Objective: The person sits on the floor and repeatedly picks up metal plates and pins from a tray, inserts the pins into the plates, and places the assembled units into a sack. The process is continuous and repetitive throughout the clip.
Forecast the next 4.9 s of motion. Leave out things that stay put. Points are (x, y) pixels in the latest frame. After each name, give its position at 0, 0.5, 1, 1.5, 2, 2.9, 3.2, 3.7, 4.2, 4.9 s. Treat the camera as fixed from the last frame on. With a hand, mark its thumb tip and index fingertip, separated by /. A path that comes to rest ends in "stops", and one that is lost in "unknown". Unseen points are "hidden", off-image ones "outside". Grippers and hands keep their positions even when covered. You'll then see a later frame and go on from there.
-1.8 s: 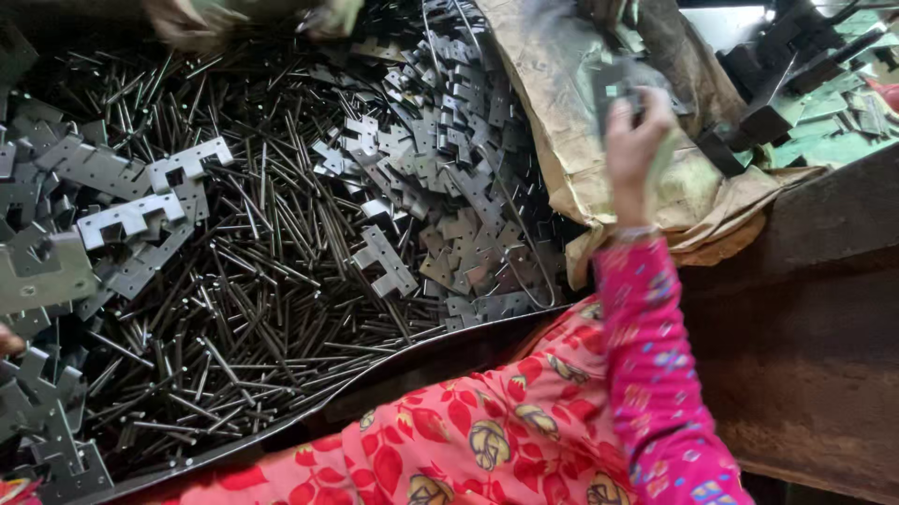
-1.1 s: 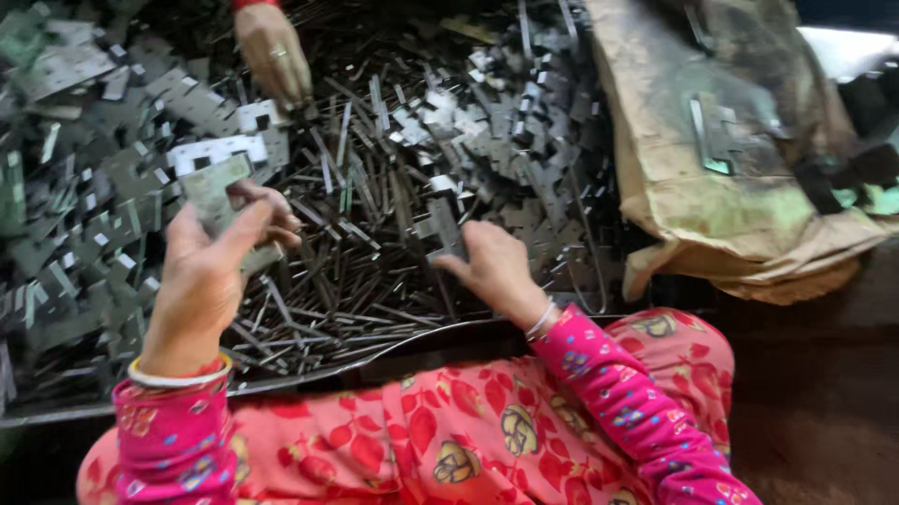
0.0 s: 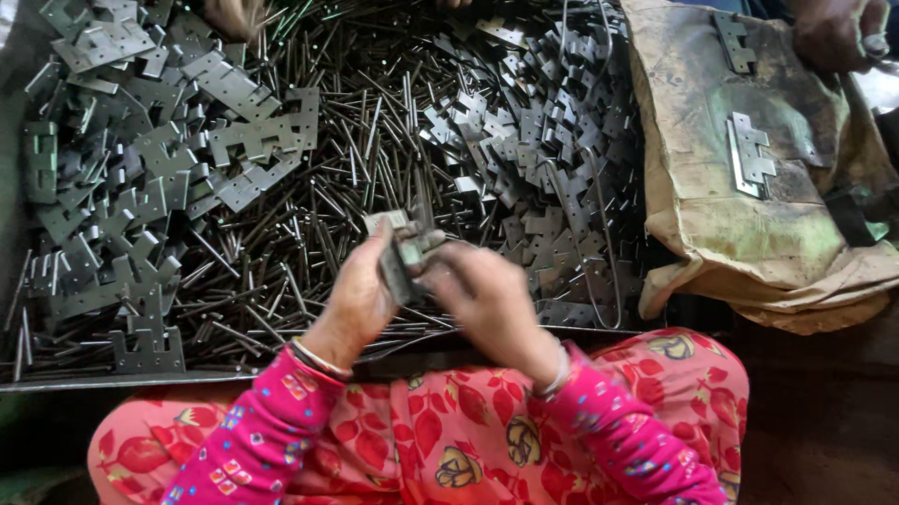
three-knuckle steel hinge plate: (393, 252) (430, 266) (462, 233) (802, 156) (806, 168) stops
two-knuckle steel hinge plate: (419, 252) (435, 265) (464, 234) (805, 157) (806, 168) stops
three-knuckle steel hinge plate: (299, 119) (299, 119) (308, 150) (318, 182) (329, 217) (394, 239) (318, 207) (415, 262) (441, 267) (567, 173)
two-knuckle steel hinge plate: hidden hidden hidden hidden hidden hidden (523, 243) (433, 269) (444, 271) (575, 173)
left hand: (378, 219)/(418, 220) (405, 221)/(424, 221) (258, 174)/(261, 169) (196, 185)/(225, 183) (323, 210)/(346, 208) (398, 258)/(385, 249) (330, 190)/(351, 192) (386, 221)/(429, 232) (433, 235)/(445, 232) (272, 173)/(256, 173)
right hand: (437, 276)/(443, 252) (446, 277)/(436, 262) (490, 249)/(484, 234) (825, 161)/(843, 158) (534, 239)/(552, 231) (529, 255)/(515, 245) (535, 244)/(540, 231) (446, 297)/(453, 268) (455, 284)/(444, 266) (597, 200)/(602, 182)

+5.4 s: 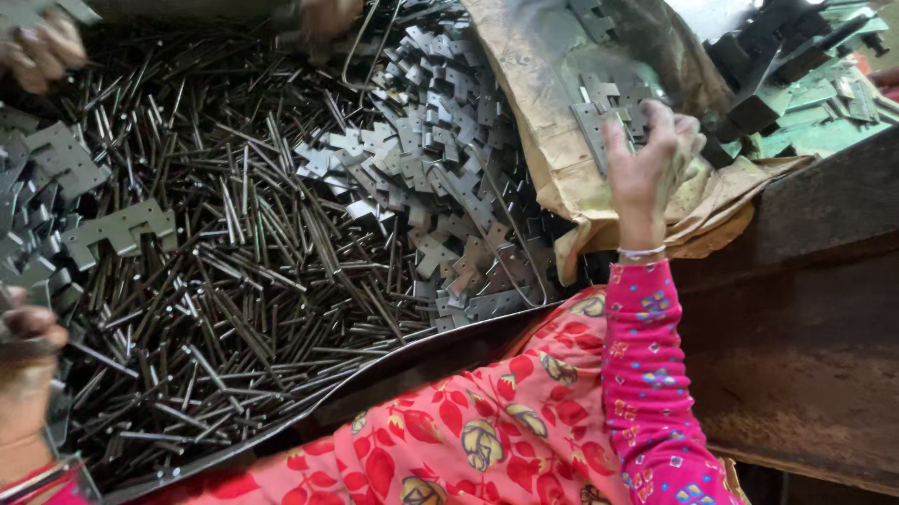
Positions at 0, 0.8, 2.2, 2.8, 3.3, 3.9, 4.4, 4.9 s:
three-knuckle steel hinge plate: (21, 330) (323, 288) (345, 326) (339, 313) (357, 301) (622, 99) (603, 103) hidden
two-knuckle steel hinge plate: hidden (425, 251) (347, 319) (343, 311) (361, 300) (626, 99) (606, 102) hidden
three-knuckle steel hinge plate: hidden hidden hidden hidden (144, 223) (188, 262) (238, 308) (325, 325)
two-knuckle steel hinge plate: hidden hidden hidden hidden hidden (457, 283) (427, 275) (427, 244)
left hand: outside/(18, 321) (331, 306)/(314, 300) (316, 288)/(362, 284) (220, 243)/(220, 234) (157, 242)/(132, 231) (60, 289)/(73, 276) (253, 301)/(263, 281) (310, 335)/(309, 333)
right hand: (611, 124)/(642, 108) (453, 262)/(451, 246) (342, 311)/(346, 280) (371, 312)/(360, 300) (382, 299)/(371, 290) (632, 94)/(645, 90) (442, 292)/(445, 272) (425, 245)/(437, 230)

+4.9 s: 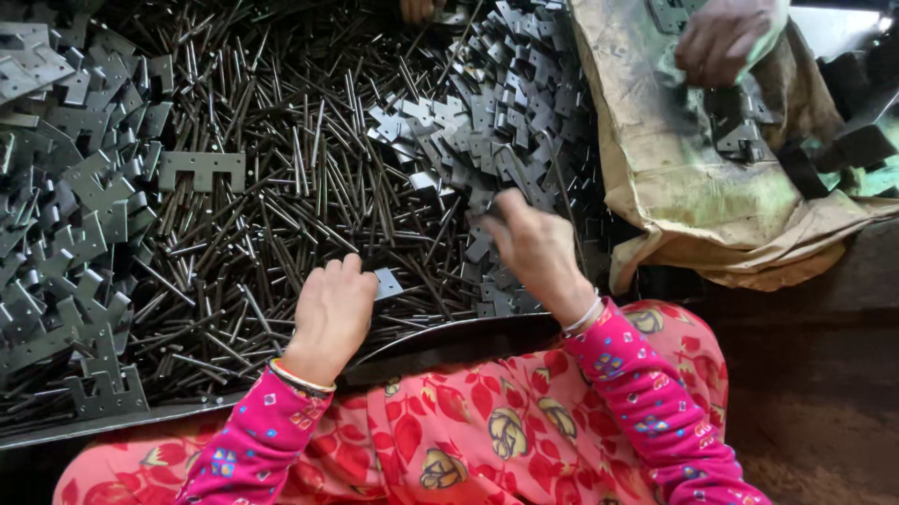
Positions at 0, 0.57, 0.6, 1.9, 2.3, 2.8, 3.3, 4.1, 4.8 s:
three-knuckle steel hinge plate: (385, 283) (309, 253) (324, 256) (454, 224) (702, 109) (691, 108) (691, 108) hidden hidden
two-knuckle steel hinge plate: (485, 224) (461, 243) (457, 243) (453, 227) (703, 110) (691, 108) (691, 108) hidden hidden
three-knuckle steel hinge plate: (202, 170) (202, 170) (202, 170) (222, 167) (142, 167) (277, 253) (467, 271) (361, 255) (404, 274)
two-knuckle steel hinge plate: hidden hidden hidden hidden hidden (486, 231) (503, 204) (402, 223) (406, 274)
left hand: (362, 293)/(362, 291) (318, 229)/(338, 228) (327, 230)/(350, 231) (217, 175)/(199, 169) (119, 198)/(151, 199) (294, 245)/(300, 236) (446, 278)/(450, 270) (353, 228)/(386, 224) (207, 216)/(181, 217)
right hand: (486, 224)/(501, 210) (466, 232)/(463, 223) (463, 234)/(460, 224) (469, 237)/(466, 223) (714, 109)/(739, 106) (489, 260)/(503, 241) (522, 191)/(522, 184) (416, 267)/(417, 246) (424, 276)/(415, 265)

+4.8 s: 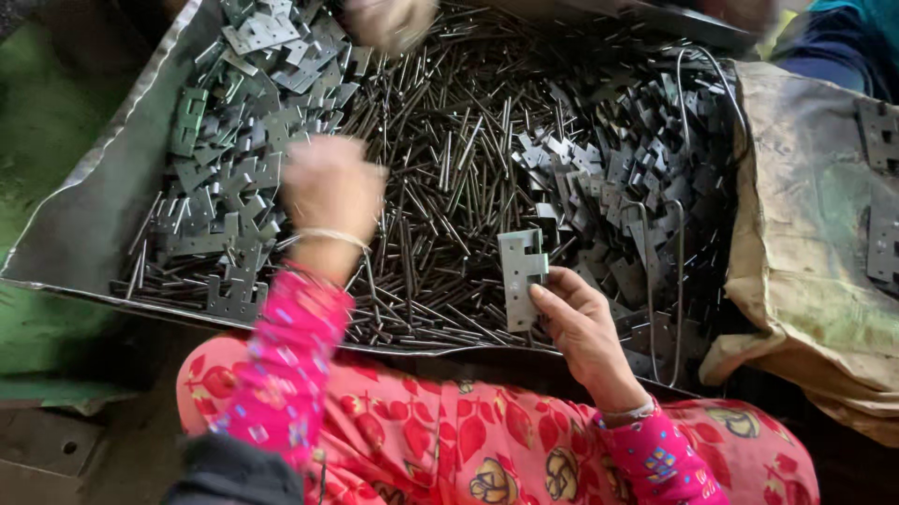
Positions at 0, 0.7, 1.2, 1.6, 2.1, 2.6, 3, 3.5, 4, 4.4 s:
three-knuckle steel hinge plate: (521, 278) (809, 191) outside outside hidden hidden hidden hidden hidden hidden
two-knuckle steel hinge plate: (525, 278) (814, 193) outside outside hidden hidden hidden hidden hidden hidden
three-knuckle steel hinge plate: hidden (362, 150) (356, 158) (520, 224) (569, 302) (498, 248) (517, 260) (536, 270) outside outside
two-knuckle steel hinge plate: hidden hidden hidden (612, 267) (658, 221) (585, 236) (526, 265) (540, 270) outside outside
three-knuckle steel hinge plate: hidden hidden hidden hidden hidden hidden hidden (336, 191) (351, 218) (386, 158)
left hand: (372, 173)/(354, 167) (322, 135)/(342, 140) (341, 144)/(360, 154) (512, 264)/(500, 257) (540, 306)/(544, 302) (500, 227)/(522, 231) (505, 235)/(539, 241) (349, 207)/(328, 183) (355, 176)/(345, 178) (374, 196)/(394, 162)
right hand: (536, 287)/(529, 273) (827, 215)/(823, 204) (830, 187)/(856, 185) (591, 280)/(620, 269) (652, 244)/(660, 229) (577, 259)/(581, 243) (542, 286)/(542, 261) (542, 283)/(533, 269) outside (760, 222)/(777, 217)

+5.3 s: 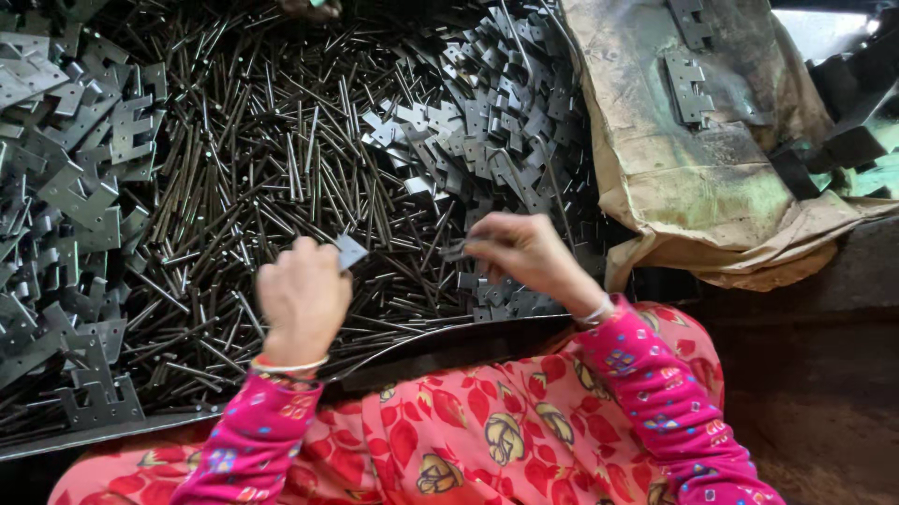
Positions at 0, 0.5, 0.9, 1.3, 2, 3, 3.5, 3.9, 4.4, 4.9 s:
three-knuckle steel hinge plate: (348, 251) (275, 248) (347, 280) (392, 275) (410, 264) (666, 86) hidden hidden hidden hidden
two-knuckle steel hinge plate: (461, 250) (429, 229) (354, 282) (396, 273) (414, 264) (666, 86) hidden hidden hidden hidden
three-knuckle steel hinge plate: hidden hidden hidden hidden (179, 222) (315, 237) (334, 239) (357, 249) (223, 241) (366, 293)
two-knuckle steel hinge plate: hidden hidden hidden hidden hidden hidden hidden (449, 221) (445, 221) (374, 295)
steel hinge pin: hidden hidden hidden hidden hidden hidden hidden hidden (306, 229) (362, 228)
left hand: (338, 273)/(326, 268) (294, 233)/(306, 226) (338, 245)/(369, 237) (294, 238)/(277, 247) (127, 227)/(150, 222) (335, 259)/(316, 261) (353, 249)/(330, 244) (362, 262)/(348, 257) (234, 201)/(256, 203) (352, 251)/(390, 256)
right hand: (474, 242)/(472, 237) (459, 243)/(453, 221) (379, 344)/(377, 303) (417, 285)/(406, 273) (429, 266)/(416, 259) (478, 222)/(495, 216) (505, 219)/(505, 213) (455, 234)/(464, 230) (470, 219)/(457, 224) (378, 311)/(377, 252)

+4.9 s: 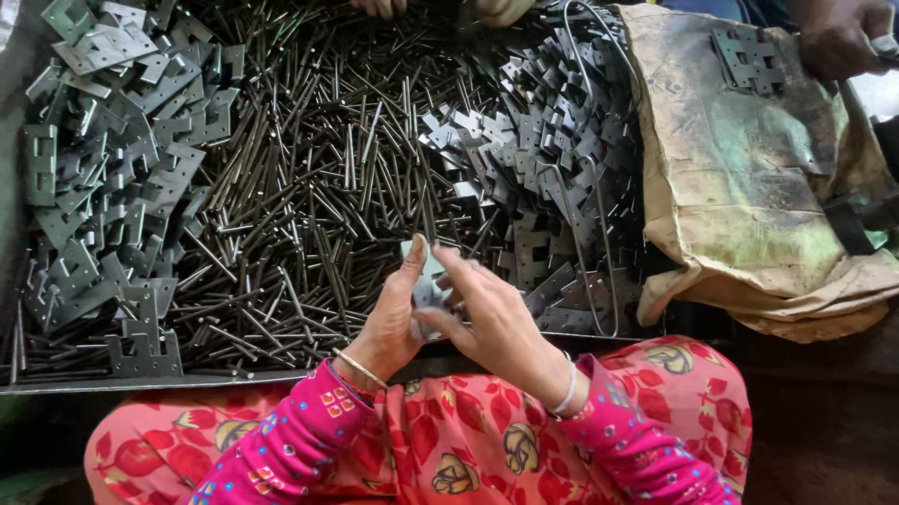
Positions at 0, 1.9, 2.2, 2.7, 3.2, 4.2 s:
three-knuckle steel hinge plate: (428, 288) (813, 137) stops
two-knuckle steel hinge plate: (435, 290) (813, 137) stops
three-knuckle steel hinge plate: hidden (209, 213) (332, 246) (480, 296) (443, 250) (429, 274)
two-knuckle steel hinge plate: hidden (570, 248) (531, 270) (532, 257) (533, 235) (436, 287)
left hand: (416, 244)/(450, 255) (193, 163)/(241, 172) (307, 186)/(359, 215) (457, 303)/(465, 291) (452, 268)/(440, 258) (429, 238)/(463, 251)
right hand: (434, 307)/(444, 250) (779, 144)/(832, 131) (536, 304)/(540, 285) (543, 246)/(551, 241) (568, 234)/(563, 230) (499, 278)/(499, 256)

